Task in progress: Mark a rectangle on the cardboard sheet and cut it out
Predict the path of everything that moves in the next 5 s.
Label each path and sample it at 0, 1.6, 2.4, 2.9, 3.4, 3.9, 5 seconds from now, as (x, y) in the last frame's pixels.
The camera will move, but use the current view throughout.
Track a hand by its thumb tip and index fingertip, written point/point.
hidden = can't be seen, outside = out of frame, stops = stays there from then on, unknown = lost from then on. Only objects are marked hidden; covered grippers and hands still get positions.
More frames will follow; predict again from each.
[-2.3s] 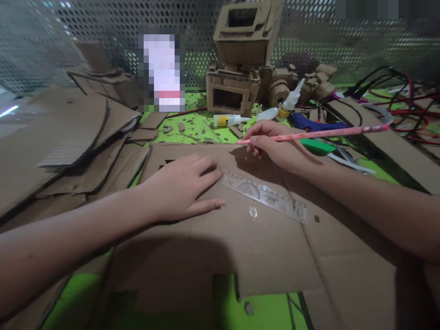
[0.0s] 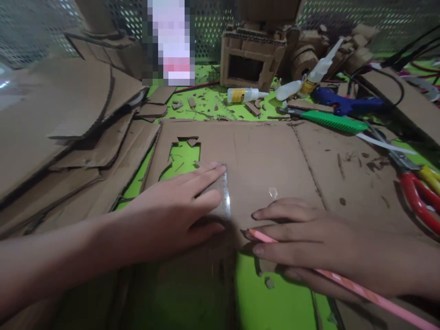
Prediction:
clear plastic ruler: (220, 229) (219, 223) (245, 188) stops
long pink pencil: (337, 278) hidden (360, 103) (356, 107) (358, 112) (352, 126) (346, 127)
left hand: (219, 221)/(217, 201) (223, 222)/(225, 192) (250, 172)/(245, 152) (247, 172)/(245, 152) (243, 174)/(244, 153) (246, 172)/(244, 153) (248, 175)/(244, 154)

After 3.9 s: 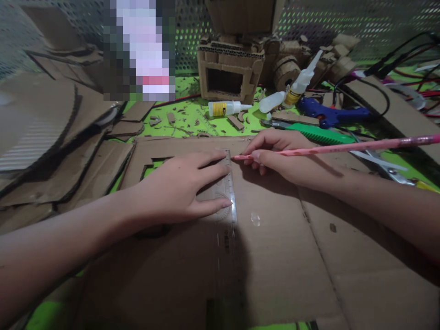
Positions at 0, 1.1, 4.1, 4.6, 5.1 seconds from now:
clear plastic ruler: (227, 214) (227, 215) (266, 219) stops
left hand: (227, 197)/(228, 172) (229, 201)/(227, 174) (211, 302)/(218, 233) (207, 298)/(217, 234) (207, 291)/(215, 233)

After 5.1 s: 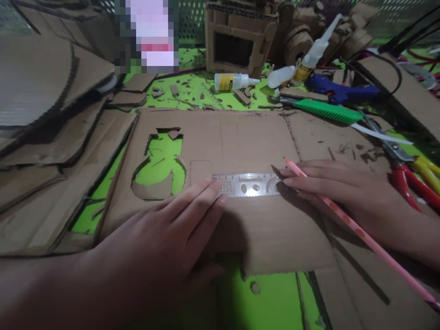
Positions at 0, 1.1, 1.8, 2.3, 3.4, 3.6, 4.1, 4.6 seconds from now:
clear plastic ruler: (272, 185) (287, 141) (287, 141) (287, 141) (281, 143) (281, 144) (283, 143) (288, 143)
long pink pencil: hidden (351, 178) (347, 176) (348, 177) (336, 49) (329, 56) (351, 34) (329, 30)
left hand: (213, 249)/(219, 200) (252, 201)/(246, 153) stops

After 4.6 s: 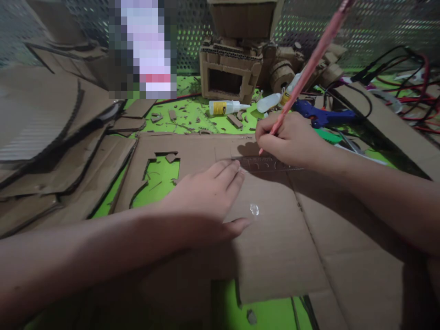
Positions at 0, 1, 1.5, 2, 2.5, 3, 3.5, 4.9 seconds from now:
clear plastic ruler: (279, 164) (280, 164) (280, 164) (284, 164) (278, 163) (275, 163) (275, 164) (279, 199)
long pink pencil: (304, 77) (291, 68) (313, 64) (372, 154) (362, 115) (369, 118) (373, 115) (372, 124)
left hand: (246, 219)/(241, 171) (244, 218)/(238, 171) (245, 217)/(239, 171) (243, 215)/(238, 172) (243, 216)/(237, 173) (239, 219)/(234, 174) (240, 218)/(236, 172) (246, 219)/(246, 206)
right hand: (259, 141)/(265, 149) (265, 135)/(277, 142) (270, 128)/(277, 137) (289, 139)/(279, 143) (281, 147)/(280, 147) (282, 149)/(279, 152) (282, 142)/(283, 147) (279, 148)/(279, 152)

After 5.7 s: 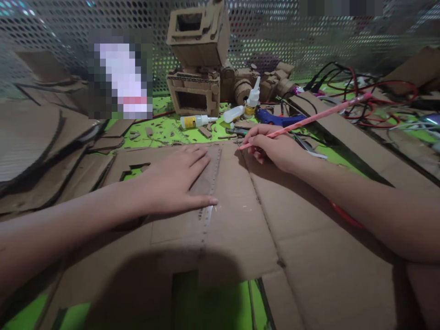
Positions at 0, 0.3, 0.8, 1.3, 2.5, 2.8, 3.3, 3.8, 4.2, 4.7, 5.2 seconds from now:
clear plastic ruler: (208, 191) (225, 191) (222, 195) (223, 195) (238, 194) stops
long pink pencil: (304, 122) (305, 123) (304, 127) (305, 127) (306, 124) (308, 124) (308, 123) (309, 124) (308, 125) (309, 126) (314, 127)
left hand: (219, 200)/(209, 156) (239, 199)/(231, 160) (235, 201)/(224, 156) (236, 200)/(224, 154) (244, 200)/(234, 152) stops
right hand: (246, 142)/(245, 145) (246, 146)/(246, 148) (243, 153)/(242, 154) (244, 153)/(243, 155) (245, 151)/(245, 153) (244, 152)/(245, 153) (245, 151)/(245, 153) (245, 150)/(245, 152) (244, 151)/(245, 154) (244, 152)/(245, 155) (244, 157)/(247, 159)

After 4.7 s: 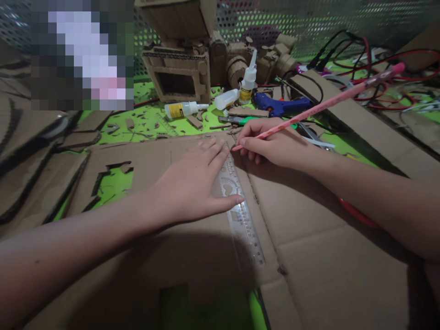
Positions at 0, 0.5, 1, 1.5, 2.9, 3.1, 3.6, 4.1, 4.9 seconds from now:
clear plastic ruler: (234, 192) (235, 191) (235, 192) hidden (146, 238) (149, 236) (148, 231) (129, 222) (20, 267)
long pink pencil: (316, 110) (323, 113) (314, 106) (304, 110) (371, 196) (370, 205) (374, 199) (218, 143) (196, 133)
right hand: (239, 144)/(240, 148) (239, 150)/(242, 153) (247, 165)/(249, 166) (247, 169)/(249, 173) (253, 164)/(254, 174) (251, 169)/(253, 179) (251, 169)/(253, 178) (244, 134)/(243, 138) unknown

